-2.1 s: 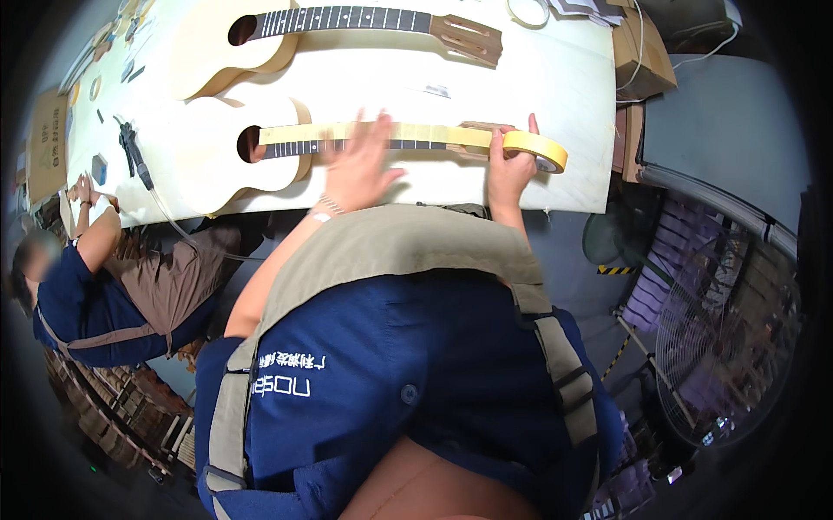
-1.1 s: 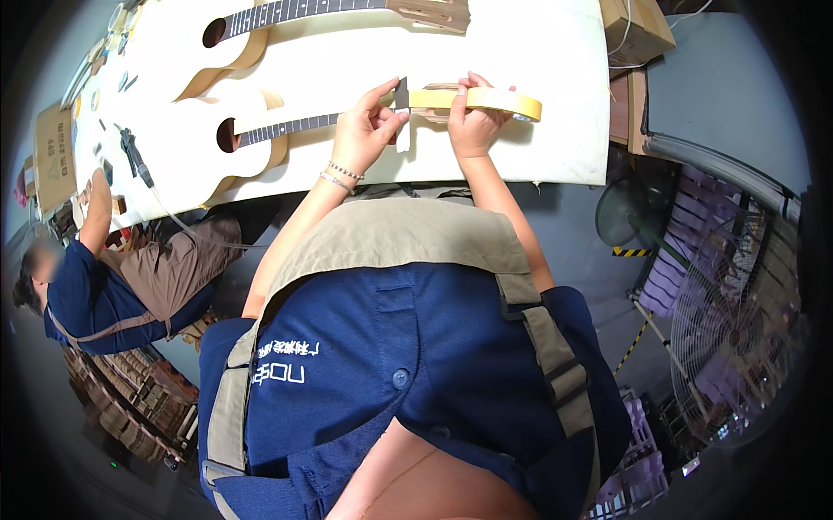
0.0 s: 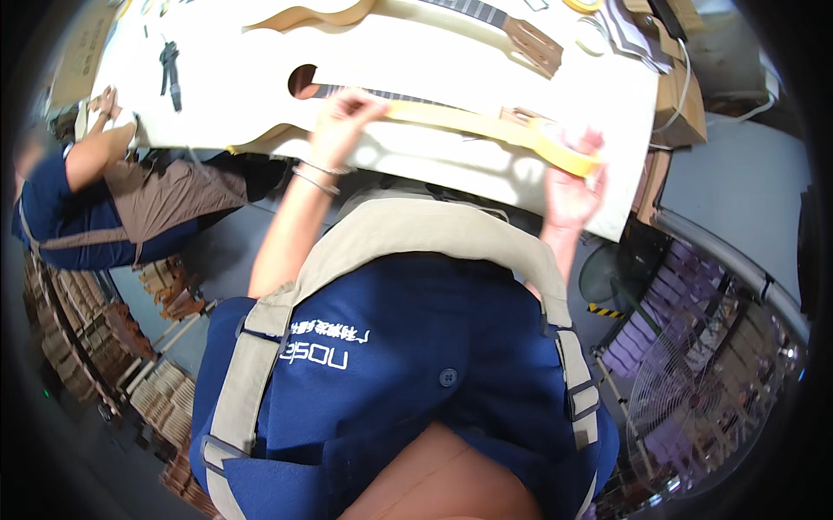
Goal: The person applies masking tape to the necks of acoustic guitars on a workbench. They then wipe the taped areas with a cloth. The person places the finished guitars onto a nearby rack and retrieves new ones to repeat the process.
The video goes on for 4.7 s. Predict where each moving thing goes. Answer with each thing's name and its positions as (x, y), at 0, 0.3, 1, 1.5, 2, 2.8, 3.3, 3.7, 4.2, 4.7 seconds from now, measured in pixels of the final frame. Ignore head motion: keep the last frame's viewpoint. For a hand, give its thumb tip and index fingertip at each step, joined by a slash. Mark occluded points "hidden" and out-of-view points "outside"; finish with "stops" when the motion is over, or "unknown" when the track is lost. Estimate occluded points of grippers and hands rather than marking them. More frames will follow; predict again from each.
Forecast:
yellow masking tape roll: (565, 151) (577, 141) (574, 144) (568, 146) (562, 142) (533, 167) (557, 75) (597, 64) (591, 71) (584, 74)
small cutting blade: (472, 130) (469, 133) (469, 133) (469, 133) (474, 120) (482, 94) (457, 56) (436, 27) stops
left hand: (381, 107)/(375, 109) (319, 83)/(312, 80) (315, 84)/(280, 57) (418, 145)/(405, 87) (446, 153)/(444, 146) (474, 108)/(474, 82) (498, 55)/(491, 55) outside outside (356, 2)/outside
right hand: (603, 171)/(598, 141) (542, 131)/(588, 109) (539, 125)/(596, 116) (528, 125)/(580, 110) (524, 125)/(551, 108) (502, 129)/(489, 114) (521, 60)/(547, 44) (581, 51)/(621, 52) (554, 50)/(605, 44) (547, 52)/(602, 50)

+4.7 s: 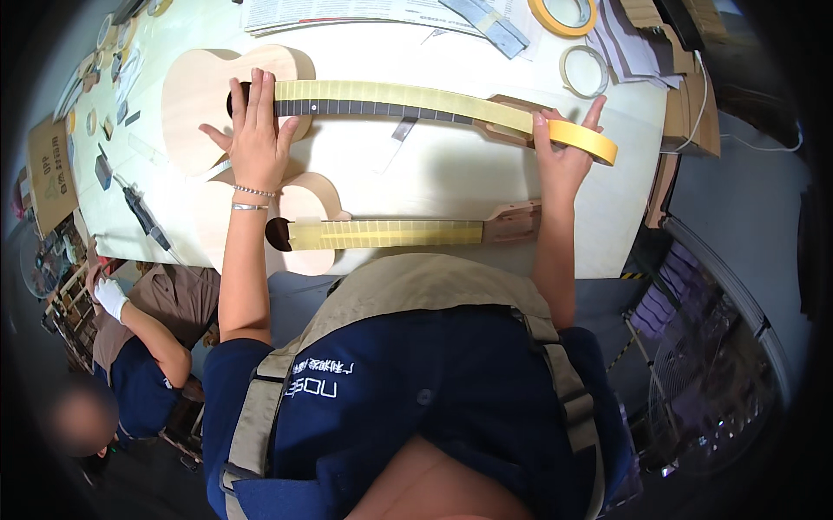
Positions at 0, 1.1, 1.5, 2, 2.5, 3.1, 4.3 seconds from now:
yellow masking tape roll: (581, 142) (567, 140) (521, 193) (546, 164) (585, 147) (592, 146) (569, 141)
small cutting blade: (401, 135) (454, 113) (453, 95) (451, 148) (451, 148) (451, 148) (444, 131)
left hand: (297, 112)/(263, 74) (466, 127)/(457, 86) (458, 117)/(453, 79) (468, 144)/(455, 127) (251, 102)/(246, 101) (263, 92)/(241, 94) (422, 143)/(425, 139)
right hand: (535, 118)/(603, 100) (527, 110)/(553, 96) (447, 182)/(449, 159) (493, 150)/(537, 123) (539, 140)/(611, 107) (548, 127)/(624, 114) (527, 118)/(577, 103)

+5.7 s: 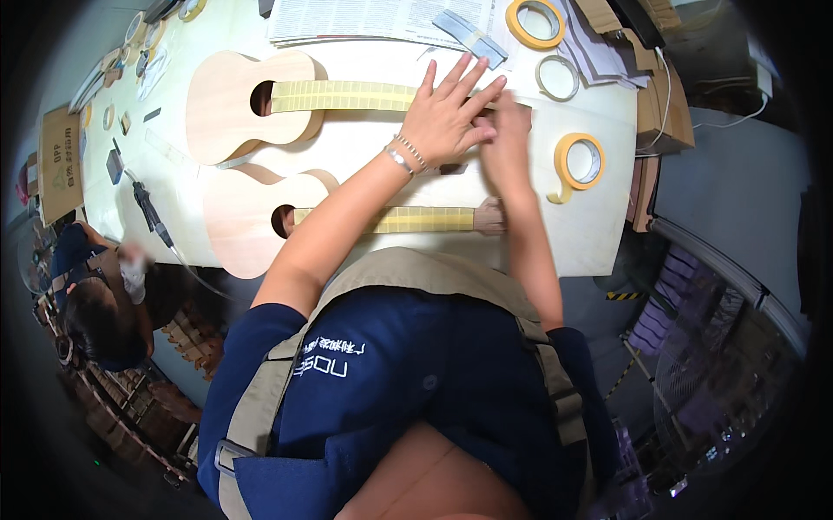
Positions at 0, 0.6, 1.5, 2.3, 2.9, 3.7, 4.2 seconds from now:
blue-grey sanding strip: (470, 38) (452, 20) (272, 116) (378, 52) (329, 103) (302, 228) hidden
yellow tape scrap: hidden hidden hidden (295, 91) (234, 116) (262, 185) (310, 199)
left hand: (492, 130)/(498, 85) (260, 93)/(230, 78) (266, 93)/(237, 79) (288, 90)/(289, 97) (233, 133)/(241, 117) (250, 204)/(264, 188) (305, 205)/(306, 207)
right hand: (479, 123)/(497, 93) (445, 30)/(462, 14) (277, 108)/(278, 100) (391, 63)/(383, 49) (349, 116)/(334, 102) (316, 229)/(308, 221) (384, 177)/(369, 166)

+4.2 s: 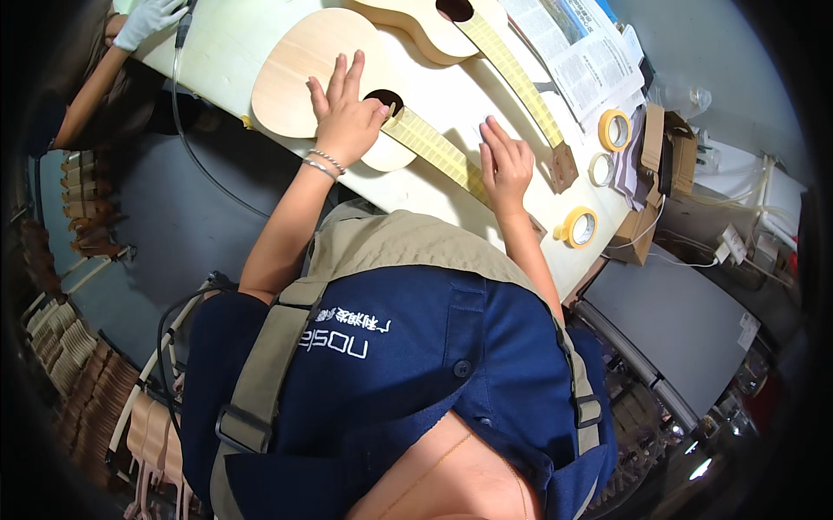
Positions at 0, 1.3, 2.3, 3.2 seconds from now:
blue-grey sanding strip: hidden (613, 129) (401, 113) hidden
yellow tape scrap: (392, 109) (238, 139) (247, 128) (247, 128)
left hand: (390, 110)/(381, 113) (241, 124)/(238, 137) (356, 76)/(351, 61) (397, 113)/(389, 113)
right hand: (484, 145)/(485, 128) (610, 136)/(619, 134) (399, 128)/(394, 114) (541, 160)/(549, 145)

